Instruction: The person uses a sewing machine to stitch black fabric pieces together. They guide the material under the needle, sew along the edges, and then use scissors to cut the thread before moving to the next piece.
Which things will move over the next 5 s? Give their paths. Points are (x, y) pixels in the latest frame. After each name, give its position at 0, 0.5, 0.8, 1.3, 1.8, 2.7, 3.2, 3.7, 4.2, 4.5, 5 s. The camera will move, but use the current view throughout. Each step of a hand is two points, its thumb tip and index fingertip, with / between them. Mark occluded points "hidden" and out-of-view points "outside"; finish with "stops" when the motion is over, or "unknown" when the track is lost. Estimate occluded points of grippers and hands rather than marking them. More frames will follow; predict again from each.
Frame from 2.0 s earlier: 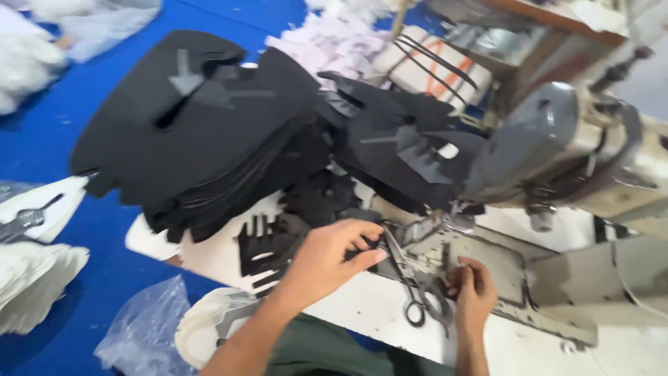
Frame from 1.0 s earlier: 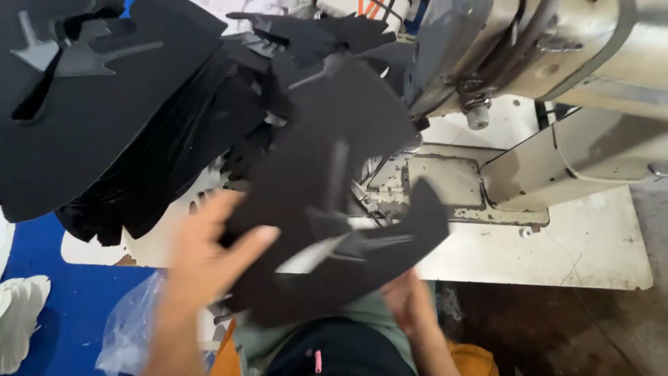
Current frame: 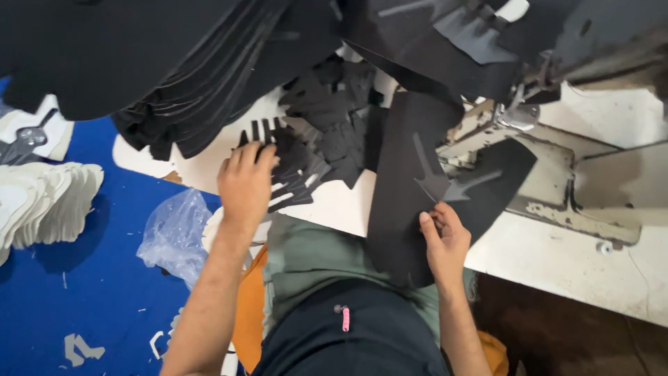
black fabric shoe upper: (428, 188) (428, 195) (425, 193) (426, 189) (427, 188) (421, 196) (421, 197) (422, 198) stops
gray comb-shaped overlay piece: (269, 157) (367, 195) (408, 218) (408, 218) (410, 218) (408, 233) (408, 236) stops
left hand: (276, 163)/(269, 147) (349, 204)/(352, 191) (393, 215)/(394, 211) (396, 213)/(397, 209) (398, 214)/(399, 208) (402, 216)/(400, 206) (404, 218)/(401, 207) (406, 220)/(403, 211) (406, 220)/(405, 212) (408, 222)/(405, 214) (407, 220)/(402, 208)
right hand: (425, 215)/(430, 205) (438, 217)/(427, 211) (446, 215)/(427, 207) (421, 215)/(419, 209) (423, 211)/(422, 212) (426, 227)/(422, 225) (427, 227)/(424, 227) (430, 228)/(429, 229) (429, 236)/(425, 228) (433, 232)/(430, 232) (431, 230)/(430, 231)

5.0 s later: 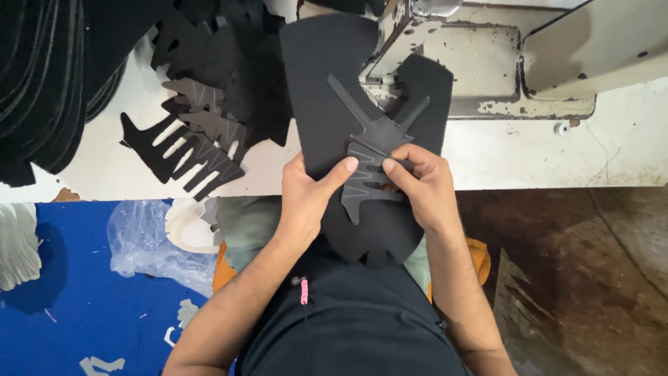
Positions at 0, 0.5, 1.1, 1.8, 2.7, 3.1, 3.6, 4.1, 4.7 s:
black fabric shoe upper: (368, 134) (367, 133) (368, 132) (362, 118) (396, 125) (413, 123) (383, 110) (365, 96) (357, 74)
gray comb-shaped overlay piece: (365, 180) (367, 178) (367, 178) (354, 158) (368, 181) (374, 184) (354, 140) (346, 105) (358, 49)
left hand: (352, 162)/(346, 148) (354, 164)/(347, 148) (354, 163)/(347, 148) (341, 144)/(330, 127) (376, 158)/(374, 131) (387, 160)/(379, 136) (377, 118)/(384, 92) (365, 80)/(382, 54) (383, 6)/outside
right hand: (386, 163)/(386, 164) (388, 160)/(384, 161) (388, 163)/(387, 163) (370, 149)/(372, 151) (394, 178)/(396, 187) (402, 182)/(403, 188) (388, 153)/(387, 164) (385, 123)/(381, 139) (411, 63)/(403, 77)

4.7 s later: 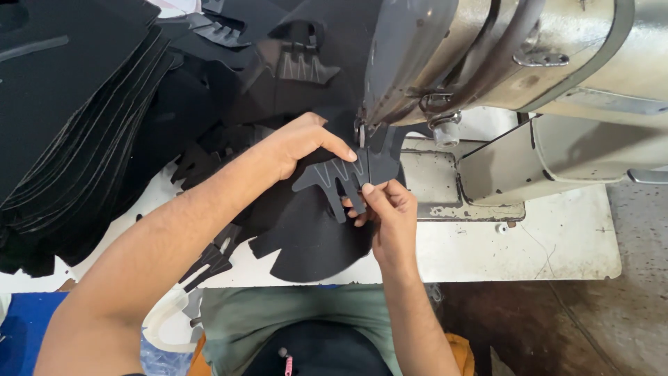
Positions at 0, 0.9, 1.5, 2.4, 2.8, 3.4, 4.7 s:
black fabric shoe upper: (334, 193) (337, 188) (348, 174) (350, 161) (348, 162) (347, 162) (347, 174)
gray comb-shaped overlay piece: (334, 179) (347, 178) (360, 174) (359, 161) (358, 161) (357, 161) (355, 169)
left hand: (348, 157)/(357, 141) (350, 162)/(344, 133) (362, 185)/(362, 167) (352, 191)/(364, 171) (351, 190)/(364, 166) (353, 192)/(363, 170) (356, 177)/(350, 172)
right hand: (368, 186)/(364, 195) (364, 178)/(360, 187) (385, 169)/(367, 180) (385, 168)/(363, 175) (385, 170)/(363, 177) (386, 168)/(364, 175) (368, 174)/(364, 182)

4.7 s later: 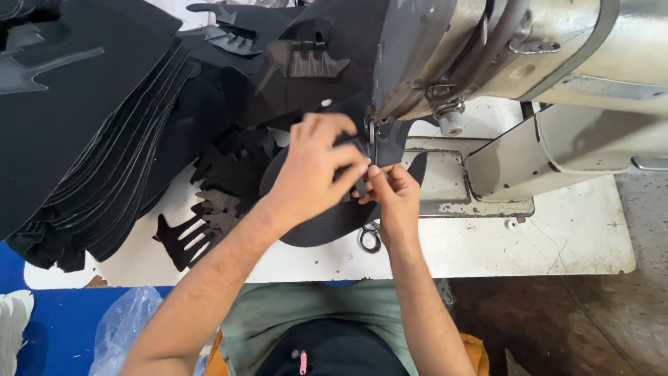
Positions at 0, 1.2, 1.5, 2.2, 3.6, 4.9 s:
black fabric shoe upper: (353, 167) (350, 163) (353, 157) (353, 155) (349, 150) (352, 149)
left hand: (360, 168)/(355, 163) (358, 161)/(358, 147) (368, 171)/(371, 155) (367, 158)/(365, 149) (364, 176)/(371, 158) (363, 178)/(361, 169)
right hand: (373, 168)/(370, 176) (390, 162)/(363, 172) (387, 161)/(368, 175) stops

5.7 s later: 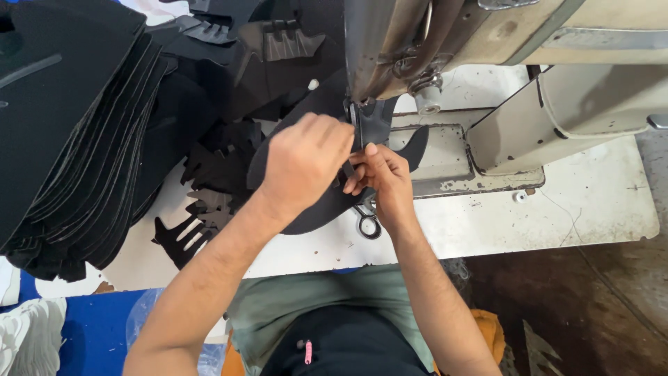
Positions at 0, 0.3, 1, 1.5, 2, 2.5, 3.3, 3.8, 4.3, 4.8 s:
black fabric shoe upper: (342, 146) (340, 133) (331, 136) (325, 146) (314, 155) (313, 151) (314, 148) (334, 162) (337, 133) (321, 140)
gray comb-shaped overlay piece: (350, 159) (356, 156) (341, 136) (323, 156) (315, 149) (315, 140) (322, 132) (326, 141) (354, 142) (342, 156)
black-handled metal scissors: (367, 219) (367, 219) (367, 219) (367, 219) (367, 219) (367, 219) (367, 219) (367, 219) (365, 228) (363, 235)
black shoe upper with stitched overlay: (286, 48) (286, 48) (286, 48) (286, 48) (286, 48) (286, 48) (286, 48) (286, 48) (286, 48) (253, 44)
left hand: (346, 146)/(346, 135) (351, 162)/(351, 150) (347, 168)/(348, 154) (336, 160)/(348, 152) (345, 131)/(327, 101) (342, 125)/(331, 98) (342, 114)/(329, 90) (339, 118)/(323, 100) (317, 158)/(297, 138) (287, 109)/(238, 57)
right hand: (373, 146)/(354, 160) (373, 147)/(358, 162) (374, 147)/(354, 161) (377, 148)/(357, 158) (363, 148)/(359, 163) (362, 142)/(357, 161) (362, 132)/(350, 164) (402, 203)/(373, 221) (428, 190)/(409, 181) (366, 242)/(378, 234)

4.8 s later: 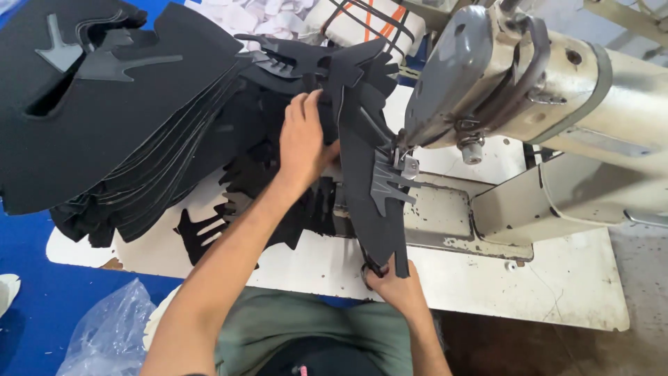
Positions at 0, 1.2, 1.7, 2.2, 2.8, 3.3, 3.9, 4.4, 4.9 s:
black fabric shoe upper: (371, 172) (371, 172) (353, 163) (379, 165) (375, 154) (375, 152) (367, 163) (362, 165) (361, 165)
gray comb-shaped overlay piece: (388, 183) (388, 183) (374, 172) (384, 176) (389, 168) (390, 167) (403, 162) (397, 158) (392, 159)
black-handled metal scissors: (371, 263) (336, 207) (363, 215) stops
black shoe upper with stitched overlay: (334, 84) (300, 90) (354, 62) stops
left hand: (339, 138)/(318, 90) (311, 119)/(307, 126) (321, 149)/(339, 151) (369, 169)/(360, 147) (370, 169)/(365, 155) (370, 166)/(363, 151) (382, 185)/(371, 175) (389, 185)/(380, 175) (391, 186)/(394, 182)
right hand: (369, 272)/(380, 267) (337, 234)/(340, 226) (394, 240)/(394, 229) (429, 217)/(445, 195) (597, 221)/(616, 209) (565, 237)/(614, 213) (535, 179)/(550, 164) (421, 179)/(406, 161) (423, 173)/(397, 155)

